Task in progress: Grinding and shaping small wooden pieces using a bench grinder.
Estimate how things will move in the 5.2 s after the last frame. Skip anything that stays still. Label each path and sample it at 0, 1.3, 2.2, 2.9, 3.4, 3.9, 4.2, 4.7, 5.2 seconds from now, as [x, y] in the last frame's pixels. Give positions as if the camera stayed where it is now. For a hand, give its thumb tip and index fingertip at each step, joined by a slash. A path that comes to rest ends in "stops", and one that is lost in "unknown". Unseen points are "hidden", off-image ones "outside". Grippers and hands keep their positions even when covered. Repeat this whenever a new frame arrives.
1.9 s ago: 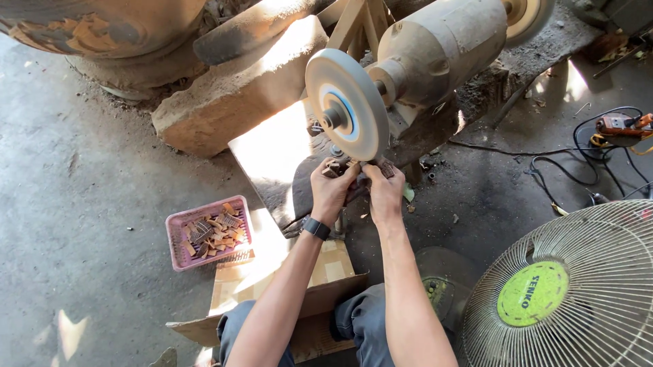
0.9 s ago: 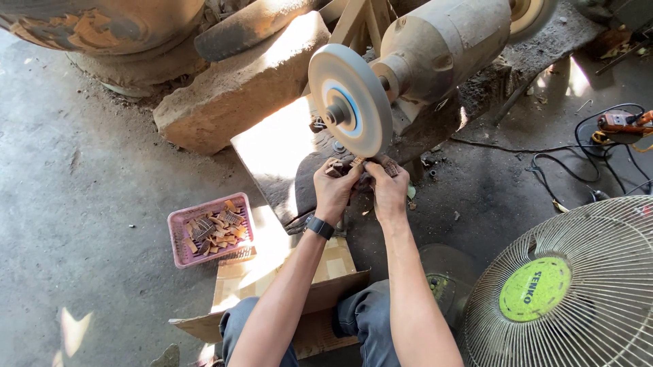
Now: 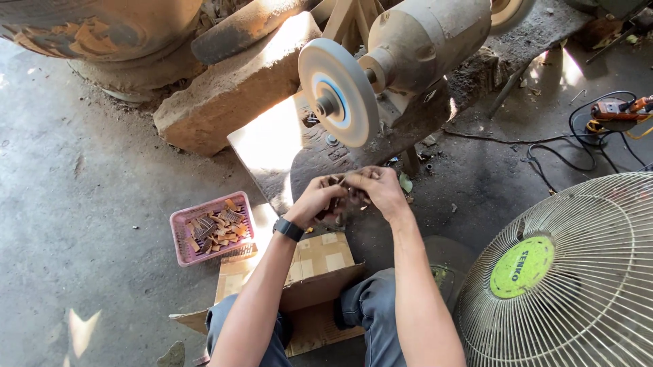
small curved wooden piece: [345, 183] [339, 161] [351, 160] [346, 158] [337, 165] [354, 165] [332, 162] [347, 161] [344, 159]
handful of small wooden pieces: [365, 186] [368, 162] [378, 160] [370, 164] [371, 171] [383, 167] [363, 165] [376, 166] [372, 162]
left hand: [348, 197]/[352, 197] [331, 168]/[325, 161] [350, 157]/[347, 165] [343, 169]/[337, 175] [333, 170]/[332, 165] [346, 162]/[346, 165] [326, 168]/[321, 167] [348, 164]/[340, 171] [344, 162]/[338, 169]
right hand: [349, 178]/[348, 179] [348, 159]/[349, 158] [357, 156]/[357, 147] [349, 161]/[351, 162] [352, 172]/[355, 166] [362, 155]/[364, 163] [342, 162]/[344, 160] [356, 162]/[354, 157] [353, 161]/[351, 156]

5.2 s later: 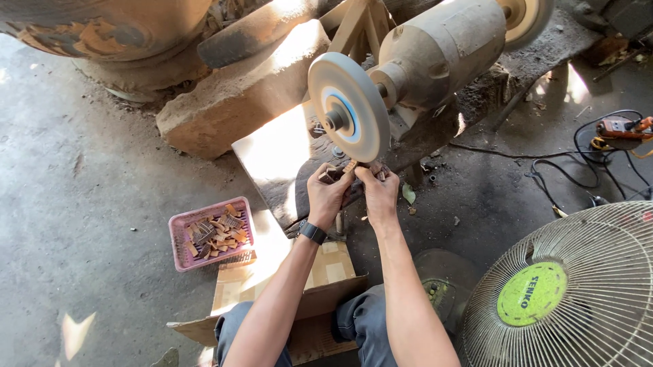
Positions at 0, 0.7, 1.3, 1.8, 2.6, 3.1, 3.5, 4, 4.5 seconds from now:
small curved wooden piece: [350, 166] [369, 173] hidden hidden hidden hidden hidden hidden hidden
small curved wooden piece: hidden hidden [354, 172] [351, 163] [338, 165] [357, 164] [357, 169] [358, 164] [349, 167]
left hand: [350, 169]/[344, 176] [349, 188]/[346, 177] [349, 181]/[347, 182] [344, 167]/[345, 170] [333, 175]/[330, 176] [355, 165]/[351, 172] [355, 168]/[348, 178] [353, 171]/[344, 180] [345, 179]/[336, 164]
right hand: [359, 168]/[357, 163] [366, 167]/[365, 167] [370, 168]/[370, 168] [360, 164]/[360, 165] [345, 168]/[347, 167] [363, 166]/[364, 162] [362, 167]/[363, 164] [363, 169]/[370, 173] [350, 173]/[356, 178]

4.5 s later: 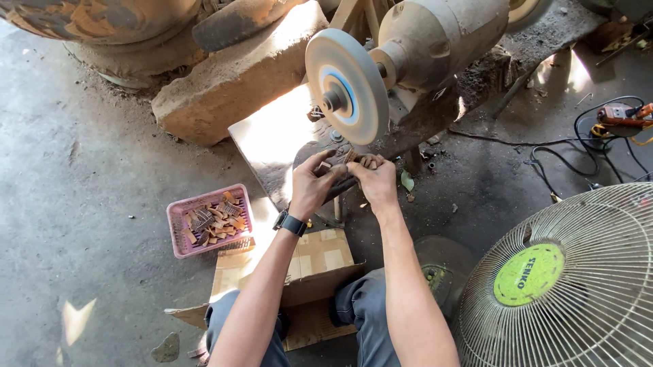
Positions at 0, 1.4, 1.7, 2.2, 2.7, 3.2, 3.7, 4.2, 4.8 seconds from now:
small curved wooden piece: [348, 158] [357, 157] [350, 158] [349, 160] [354, 160] [359, 171] hidden hidden hidden
small curved wooden piece: hidden hidden hidden hidden hidden [335, 181] [353, 169] [368, 164] [342, 158]
handful of small wooden pieces: [370, 161] [387, 162] [380, 163] [378, 164] [387, 163] [377, 172] [384, 172] [396, 170] [371, 166]
left hand: [344, 171]/[335, 156] [355, 158]/[350, 163] [350, 164]/[343, 169] [348, 169]/[340, 172] [354, 167]/[351, 174] [351, 186]/[346, 186] [354, 188]/[344, 187] [358, 163]/[360, 169] [332, 167]/[325, 158]
right hand: [349, 164]/[356, 170] [363, 156]/[364, 151] [359, 162]/[364, 168] [356, 163]/[359, 160] [364, 157]/[366, 156] [349, 178]/[352, 176] [364, 170]/[367, 168] [381, 161]/[386, 156] [353, 160]/[357, 155]

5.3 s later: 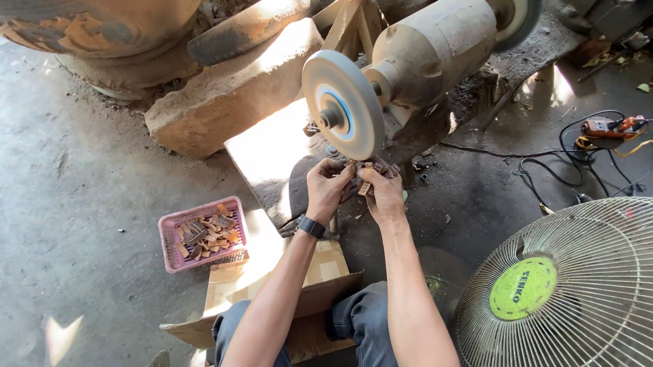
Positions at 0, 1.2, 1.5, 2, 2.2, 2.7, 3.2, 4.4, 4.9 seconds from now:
small curved wooden piece: [354, 165] [340, 164] [359, 160] [337, 163] [343, 162] [348, 166] [338, 168] hidden hidden
handful of small wooden pieces: [377, 173] [371, 171] [388, 172] [367, 171] [373, 171] [375, 174] [358, 181] hidden hidden
left hand: [352, 165]/[347, 172] [340, 166]/[339, 160] [354, 161]/[356, 166] [331, 169]/[330, 169] [341, 170]/[334, 169] [347, 174]/[340, 179] [333, 178]/[325, 181] [209, 207]/[214, 187] [337, 173]/[337, 168]
right hand: [361, 170]/[364, 160] [352, 173]/[353, 164] [373, 162]/[373, 156] [348, 164]/[352, 158] [354, 170]/[358, 159] [355, 173]/[359, 156] [345, 171]/[347, 169] [222, 224]/[216, 215] [348, 164]/[347, 161]

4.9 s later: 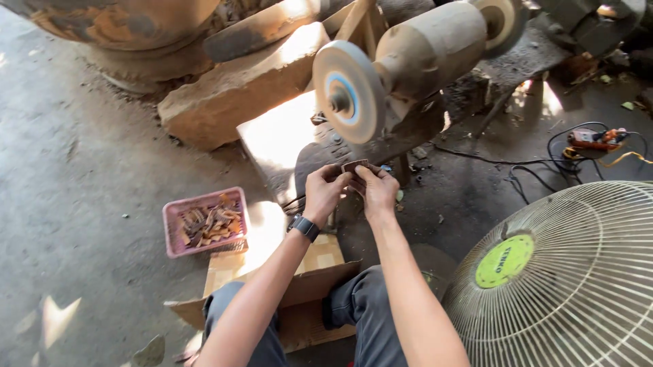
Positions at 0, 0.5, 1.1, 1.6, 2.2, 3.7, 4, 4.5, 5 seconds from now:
small curved wooden piece: [354, 165] [357, 155] [342, 157] [366, 162] [360, 160] [356, 162] [363, 160] [364, 160] [306, 176]
left hand: [351, 174]/[350, 170] [349, 157]/[351, 157] [337, 164]/[331, 160] [364, 161]/[361, 166] [358, 162]/[354, 166] [352, 169]/[347, 169] [362, 162]/[358, 166] [363, 163]/[358, 165] [307, 197]/[300, 192]
right hand: [361, 167]/[360, 164] [368, 152]/[369, 153] [350, 159]/[347, 154] [377, 157]/[371, 150] [369, 163]/[364, 152] [370, 158]/[364, 156] [373, 159]/[367, 154] [373, 160]/[368, 153] [308, 172]/[304, 169]

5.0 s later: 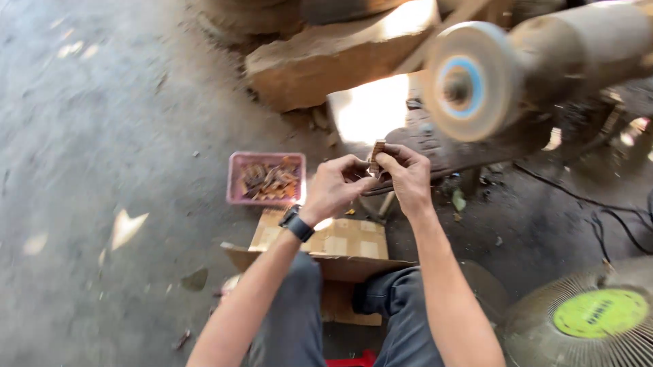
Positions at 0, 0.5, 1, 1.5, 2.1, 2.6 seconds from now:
small curved wooden piece: [377, 157] [268, 181] hidden hidden hidden hidden
bunch of dark wooden pieces: hidden [207, 324] [207, 324] [207, 324] [209, 316] [184, 321]
left hand: [371, 179]/[365, 171] [165, 308]/[169, 308] [252, 312]/[243, 293] [236, 313]/[216, 292] [238, 313]/[227, 302] [202, 317]/[191, 320]
right hand: [380, 154]/[375, 149] [270, 173]/[277, 166] [244, 198]/[243, 186] [231, 207]/[228, 196] [220, 211]/[214, 198] [209, 209]/[205, 196]

